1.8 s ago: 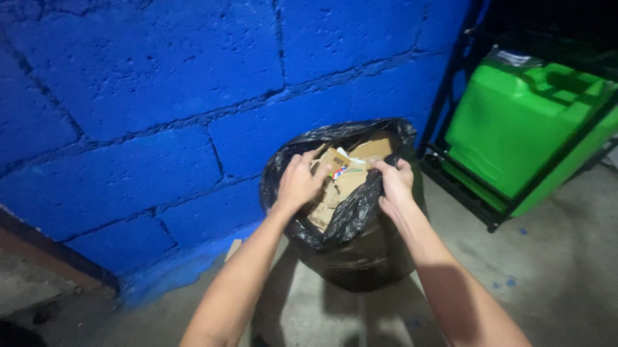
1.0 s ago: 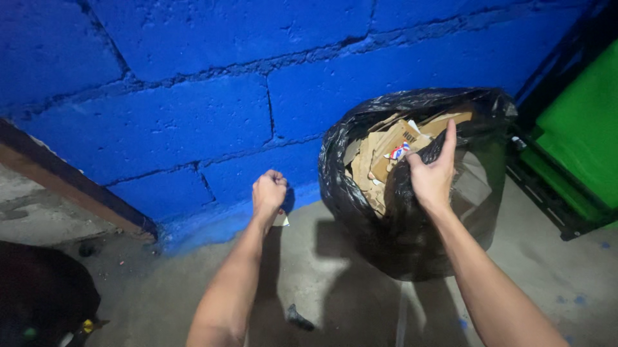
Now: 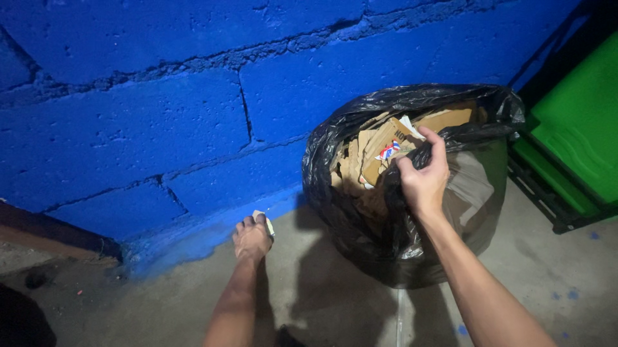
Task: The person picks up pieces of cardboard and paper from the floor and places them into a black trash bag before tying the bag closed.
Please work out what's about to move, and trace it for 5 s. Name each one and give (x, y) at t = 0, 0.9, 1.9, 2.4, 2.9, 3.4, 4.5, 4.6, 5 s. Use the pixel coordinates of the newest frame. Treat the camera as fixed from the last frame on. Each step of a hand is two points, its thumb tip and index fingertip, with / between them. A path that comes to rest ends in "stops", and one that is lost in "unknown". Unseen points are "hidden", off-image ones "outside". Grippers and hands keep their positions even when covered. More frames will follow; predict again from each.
black trash bag of cardboard: (408, 188) (410, 189) (413, 196) (413, 193) (405, 197) (390, 202) (352, 210) (349, 211) (342, 221)
pale paper scrap: (265, 224) (281, 154) (440, 149) (339, 171) stops
left hand: (269, 239)/(262, 218) (281, 159)/(272, 140) (430, 134)/(403, 107) (343, 169)/(303, 135) (310, 154)/(307, 144) (271, 132)/(270, 122) (238, 210)/(231, 165) (243, 200)/(244, 171) (229, 155)/(230, 146)
right hand: (401, 157)/(420, 130) (408, 161)/(427, 134) (480, 146)/(495, 127) (501, 163)/(539, 146) (532, 164)/(529, 164) (507, 147)/(511, 134) (459, 183)/(462, 152) (455, 169)/(459, 147) (473, 147)/(466, 145)

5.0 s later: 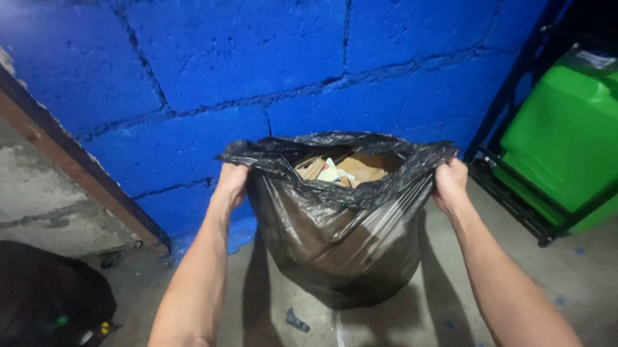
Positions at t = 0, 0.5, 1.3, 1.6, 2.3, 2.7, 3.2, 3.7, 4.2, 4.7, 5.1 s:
small dark plastic scrap: (296, 321) (296, 321) (291, 312) (296, 317) (290, 234) (297, 210) (307, 179) (307, 179) hidden hidden hidden
left hand: (256, 160)/(257, 155) (266, 203)/(266, 187) (282, 313)/(289, 310) (289, 321)/(292, 318) (290, 243)/(291, 237) (316, 164)/(315, 159) (262, 138)/(270, 125) (269, 190)/(271, 167) (250, 156)/(252, 152) (266, 162)/(271, 158) (289, 194)/(287, 168)
right hand: (433, 156)/(428, 155) (443, 145)/(441, 122) (334, 293)/(326, 283) (337, 294)/(330, 284) (341, 243)/(334, 234) (367, 183)/(366, 170) (450, 153)/(462, 117) (414, 168)/(419, 152) (451, 145)/(449, 144) (396, 199)/(400, 174) (418, 176)/(420, 174)

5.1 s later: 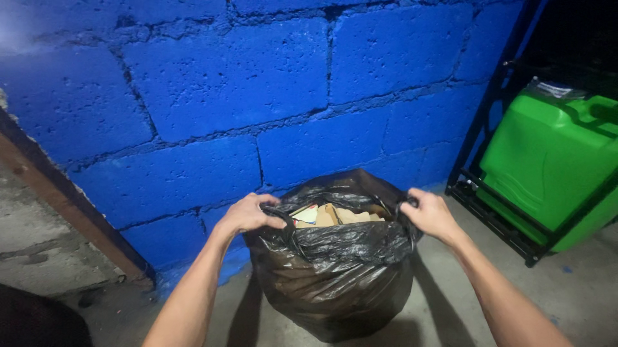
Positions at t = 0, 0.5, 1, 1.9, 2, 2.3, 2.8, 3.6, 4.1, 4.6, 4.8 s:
left hand: (281, 227)/(278, 201) (260, 198)/(252, 194) (251, 184)/(250, 179) (328, 221)/(323, 188) (336, 225)/(325, 187) (348, 225)/(333, 201) (344, 214)/(351, 203) (344, 198)/(335, 189) (345, 212)/(340, 194) (323, 203)/(323, 195) (329, 214)/(328, 204)
right hand: (404, 206)/(405, 204) (405, 205)/(403, 205) (402, 232)/(398, 219) (369, 196)/(366, 192) (366, 198)/(360, 191) (359, 201)/(356, 192) (346, 201)/(354, 181) (321, 238)/(325, 215) (338, 215)/(344, 205) (315, 221)/(321, 207) (325, 215)/(330, 206)

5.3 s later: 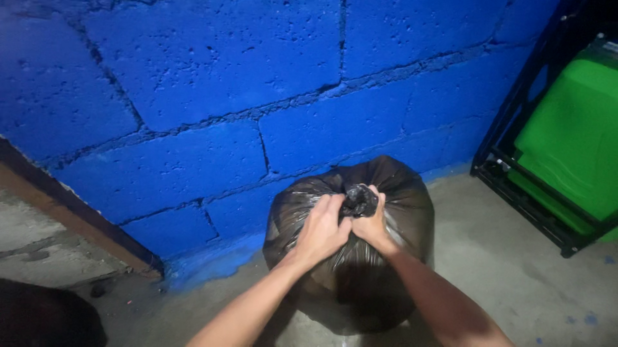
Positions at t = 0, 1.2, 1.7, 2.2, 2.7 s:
black trash bag of cardboard: (350, 246) (405, 248) stops
left hand: (347, 218)/(342, 196) (342, 222)/(327, 196) (323, 248)/(311, 231) (333, 329)/(333, 321) outside
right hand: (349, 211)/(350, 198) (396, 180)/(417, 179) (400, 197)/(404, 194) (398, 199)/(405, 197) (399, 202)/(412, 200)

